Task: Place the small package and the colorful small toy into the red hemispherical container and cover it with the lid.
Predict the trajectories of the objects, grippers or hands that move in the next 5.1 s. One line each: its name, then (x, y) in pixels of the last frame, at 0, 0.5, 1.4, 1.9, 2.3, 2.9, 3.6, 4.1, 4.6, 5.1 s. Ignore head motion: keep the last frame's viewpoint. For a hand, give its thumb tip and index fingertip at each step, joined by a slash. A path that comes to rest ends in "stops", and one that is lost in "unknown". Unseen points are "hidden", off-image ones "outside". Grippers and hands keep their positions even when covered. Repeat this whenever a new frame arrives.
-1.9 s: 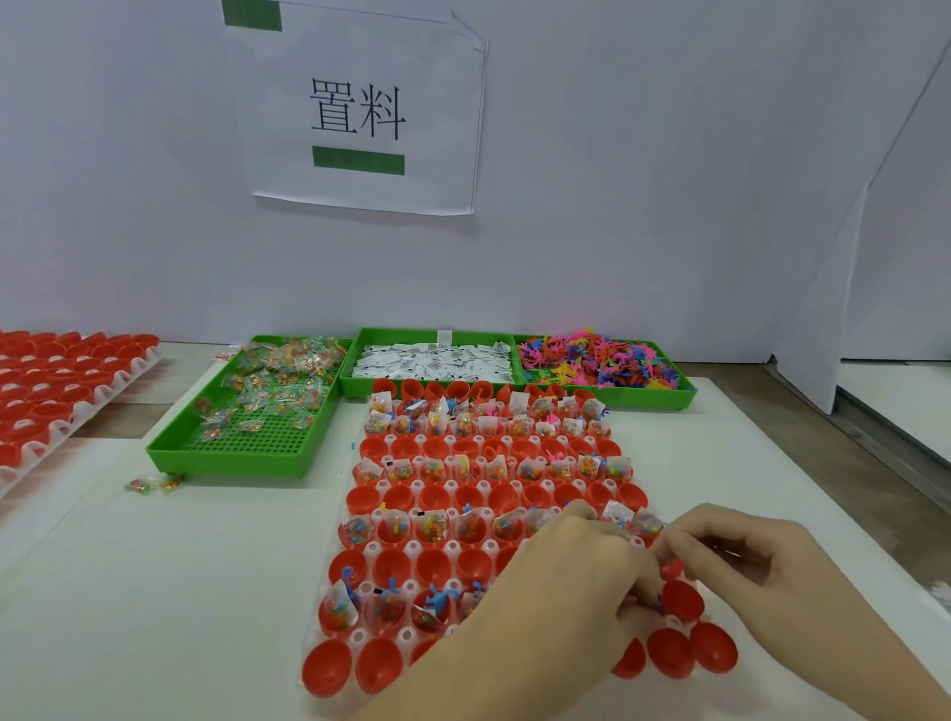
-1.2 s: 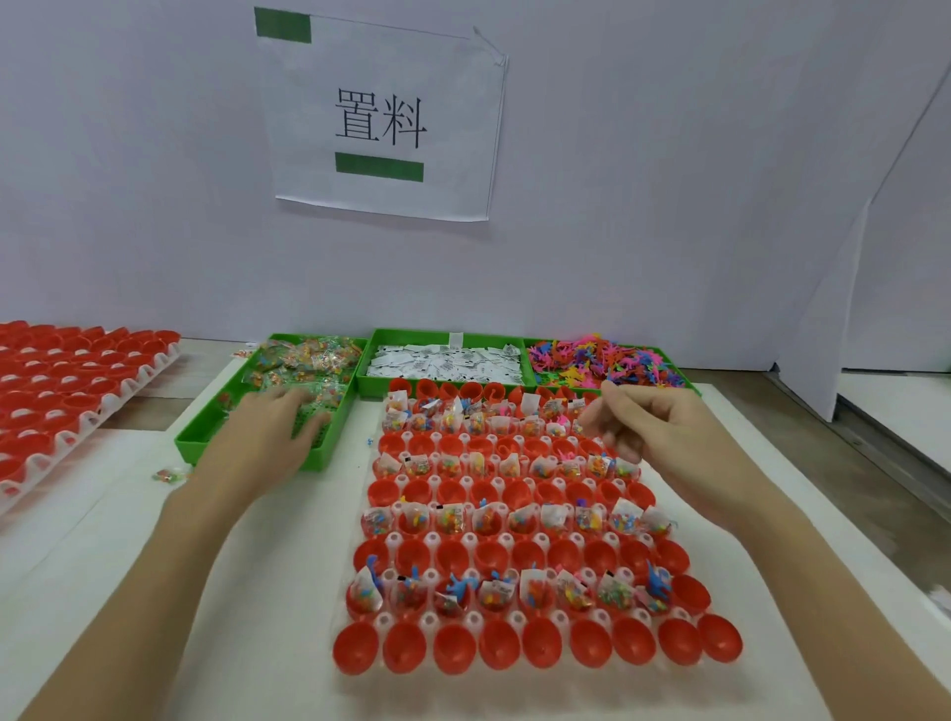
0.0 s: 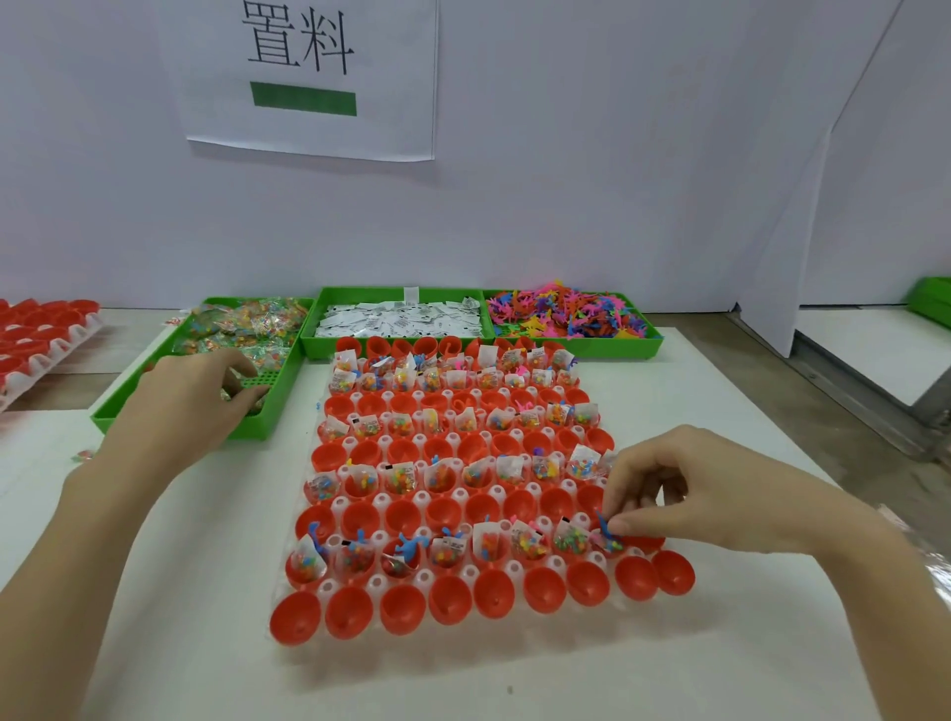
small clear packet of colorful pieces: hidden (237, 394) (320, 365) (313, 365) (319, 372) (331, 377) (351, 380) (402, 408) (420, 429) (405, 416)
small white paper slip: hidden hidden hidden hidden hidden (443, 308) (456, 297) (413, 404) (424, 423) (411, 416)
left hand: (264, 386)/(253, 380) (262, 394)/(272, 402) (329, 367)/(315, 358) (320, 371)/(310, 363) (329, 378)/(318, 368) (334, 385)/(324, 379) (337, 391)/(341, 375) (391, 409)/(392, 404) (414, 425)/(416, 409) (393, 412)/(408, 407)
right hand: (607, 529)/(608, 522) (604, 477)/(608, 484) (472, 315)/(464, 318) (452, 330)/(454, 330) (466, 314)/(464, 320) (445, 317)/(458, 316) (458, 283)/(454, 282) (421, 408)/(412, 408) (444, 428)/(434, 425) (549, 308)/(548, 312)

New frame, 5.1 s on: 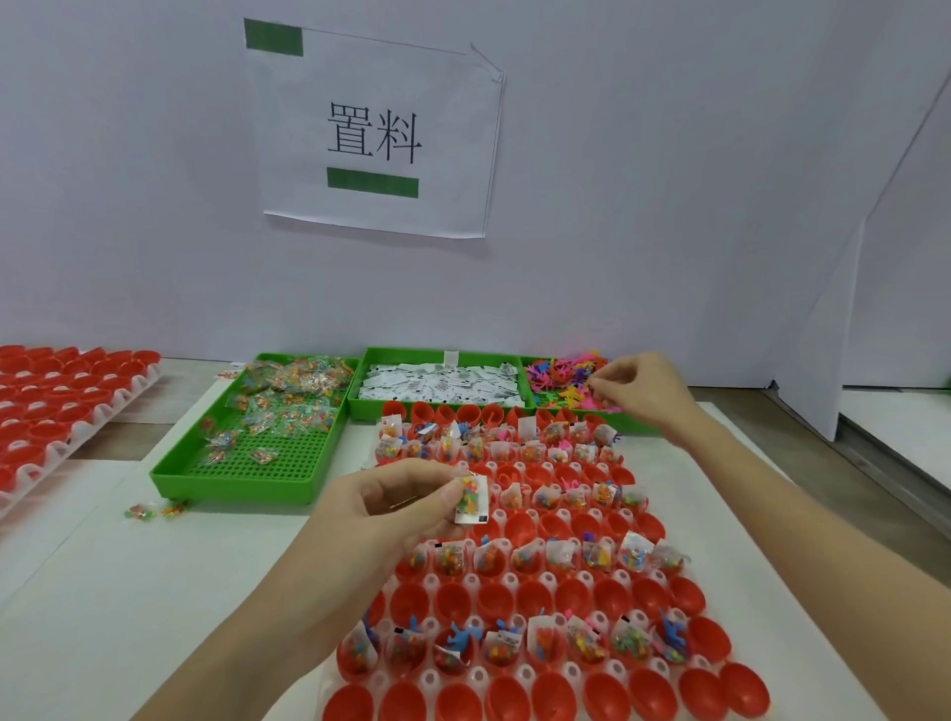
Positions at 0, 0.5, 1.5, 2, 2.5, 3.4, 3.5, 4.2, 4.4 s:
small clear packet of colorful pieces: (468, 500) (467, 504) (553, 563) (619, 582) (720, 618) (723, 638) (722, 639) hidden hidden
small white paper slip: (474, 500) (473, 504) (557, 560) (619, 573) (725, 609) hidden hidden hidden hidden
small pink plastic toy: hidden hidden (573, 542) (630, 561) (735, 597) hidden hidden hidden hidden
left hand: (459, 496)/(469, 488) (471, 497)/(465, 491) (541, 555)/(544, 541) (623, 584)/(617, 561) (724, 600)/(712, 592) (716, 596)/(719, 603) (711, 591)/(705, 592) (715, 614)/(693, 608) (737, 608)/(716, 606)
right hand: (593, 383)/(591, 386) (574, 406)/(605, 401) (577, 559)/(574, 548) (632, 581)/(626, 570) (739, 627)/(728, 610) (730, 636)/(727, 634) (728, 637)/(723, 631) (727, 610)/(719, 626) (743, 580)/(732, 609)

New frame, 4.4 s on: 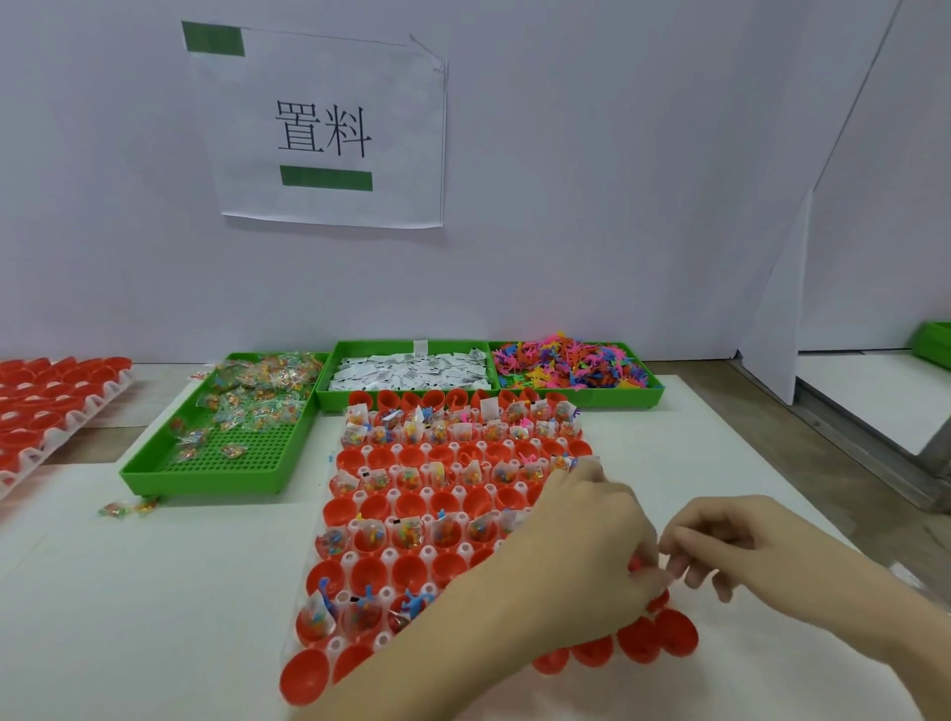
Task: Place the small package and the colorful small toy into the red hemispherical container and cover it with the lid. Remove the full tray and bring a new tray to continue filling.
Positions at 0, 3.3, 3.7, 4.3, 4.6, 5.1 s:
white tray of red shells filled with toys: (464, 510) outside outside outside outside hidden
left hand: (664, 558)/(650, 558) (843, 614)/(817, 604) (843, 607)/(824, 599) (747, 597)/(733, 574) (469, 538)/(482, 539) (95, 485)/(103, 478)

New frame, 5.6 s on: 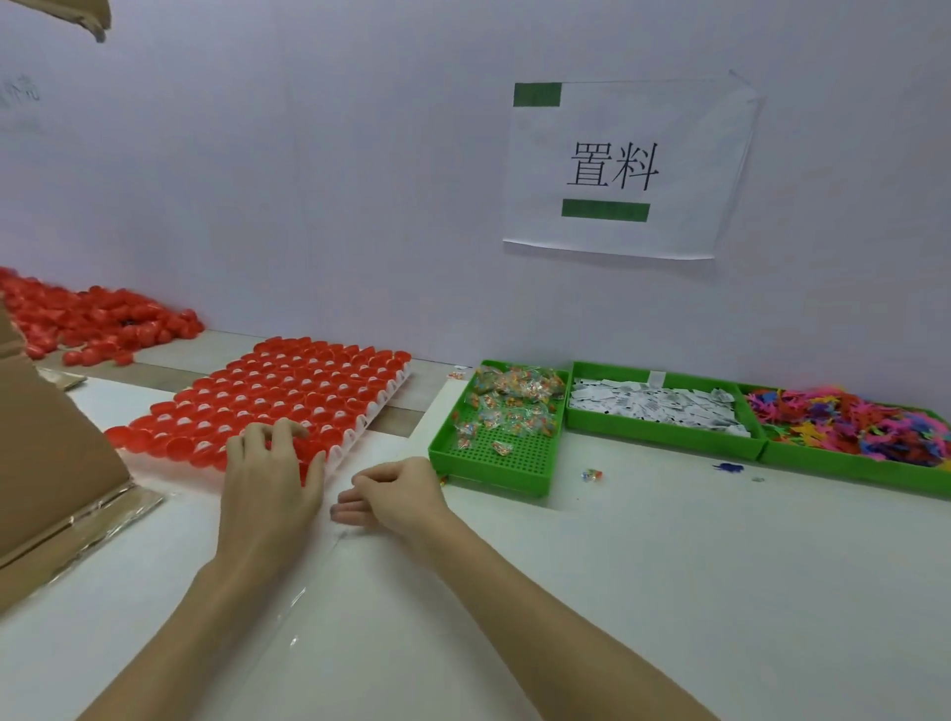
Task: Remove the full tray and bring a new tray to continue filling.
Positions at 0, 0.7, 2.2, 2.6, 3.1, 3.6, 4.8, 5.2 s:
white tray of empty red shells: (279, 400) (287, 406) (310, 428) (309, 426) (317, 409) (405, 403) (759, 570) (741, 582)
red hemispherical shell: (117, 436) (118, 444) hidden (117, 438) (121, 414) (209, 403) (516, 598) (521, 634)
left hand: (314, 460)/(295, 445) (292, 450)/(289, 440) (198, 404)/(192, 414) (189, 413)/(193, 432) (197, 389)/(200, 412) (277, 382)/(284, 399) (555, 536)/(569, 544) (567, 573)/(568, 564)
right hand: (360, 488)/(352, 490) (329, 496)/(338, 491) (372, 483)/(367, 501) (371, 472)/(368, 499) (391, 450)/(383, 476) (502, 462)/(492, 483) outside outside

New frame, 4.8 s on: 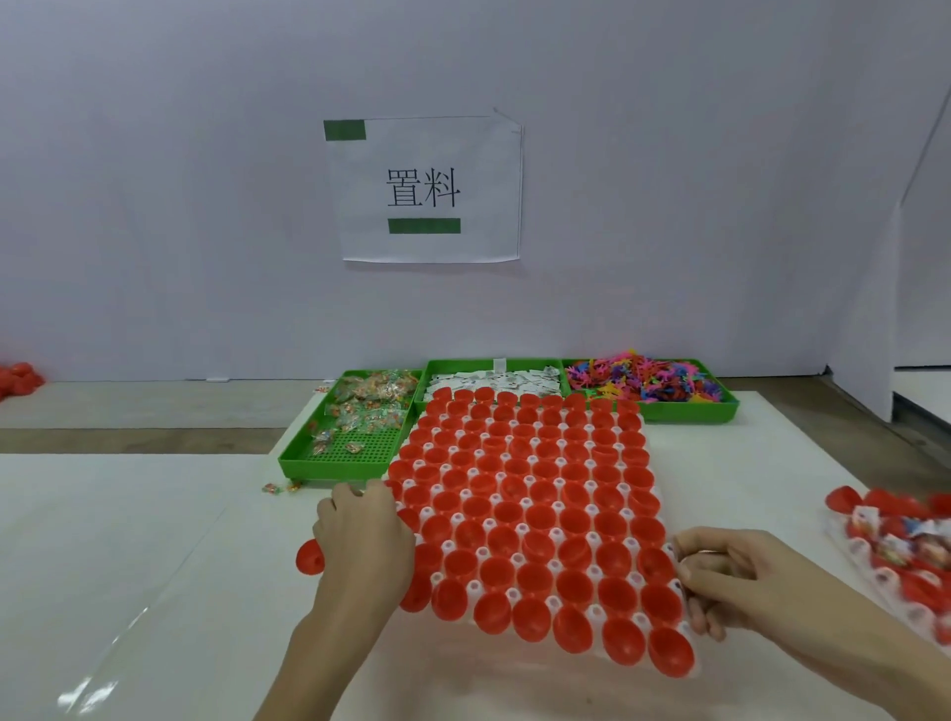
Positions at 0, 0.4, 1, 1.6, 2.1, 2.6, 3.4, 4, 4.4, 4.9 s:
white tray of empty red shells: (525, 498) (522, 511) (526, 497) (526, 497) (524, 499) (524, 505) (524, 518) stops
red hemispherical shell: (311, 557) (328, 588) (348, 562) (347, 564) (371, 584) (370, 602) stops
left hand: (369, 507)/(383, 511) (382, 535)/(390, 529) (338, 476)/(359, 497) (359, 579)/(349, 554) (377, 600)/(351, 590) (417, 444)/(410, 461) (365, 439)/(364, 435) (357, 436)/(360, 433) (369, 433)/(361, 462) (386, 438)/(378, 463)
right hand: (671, 566)/(654, 569) (674, 577)/(650, 586) (687, 502)/(673, 516) (666, 462)/(643, 469) (657, 465)/(637, 473) (650, 467)/(641, 462) (659, 468)/(648, 470) (667, 468)/(654, 468) (620, 418)/(606, 413) (556, 390)/(547, 392)

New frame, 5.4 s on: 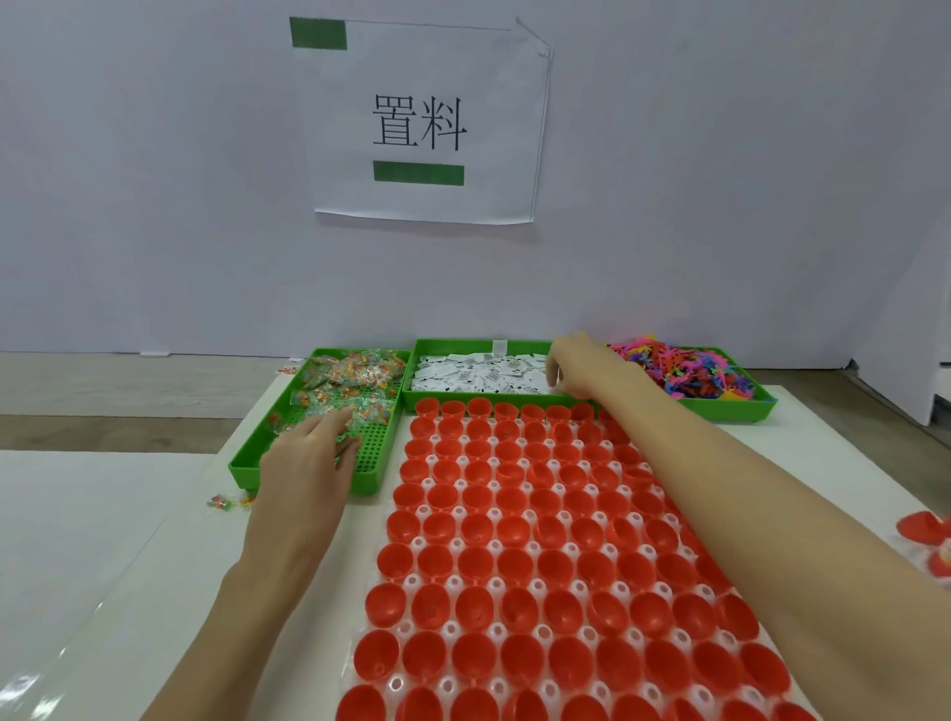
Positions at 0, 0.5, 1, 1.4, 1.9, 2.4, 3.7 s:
small clear packet of colorful pieces: (348, 437) (357, 429) (364, 422) (365, 420) (369, 417) (427, 433) (496, 476)
small white paper slip: hidden hidden hidden (558, 374) (560, 370) (541, 391) (497, 470)
left hand: (350, 449)/(348, 428) (353, 448)/(358, 440) (360, 439)/(361, 430) (361, 439)/(363, 429) (363, 436)/(363, 426) (423, 441)/(421, 413) (494, 479)/(498, 460)
right hand: (564, 387)/(557, 387) (553, 387)/(563, 386) (548, 385)/(555, 379) (551, 375)/(561, 372) (558, 372)/(564, 369) (554, 386)/(547, 378) (605, 378)/(591, 383)

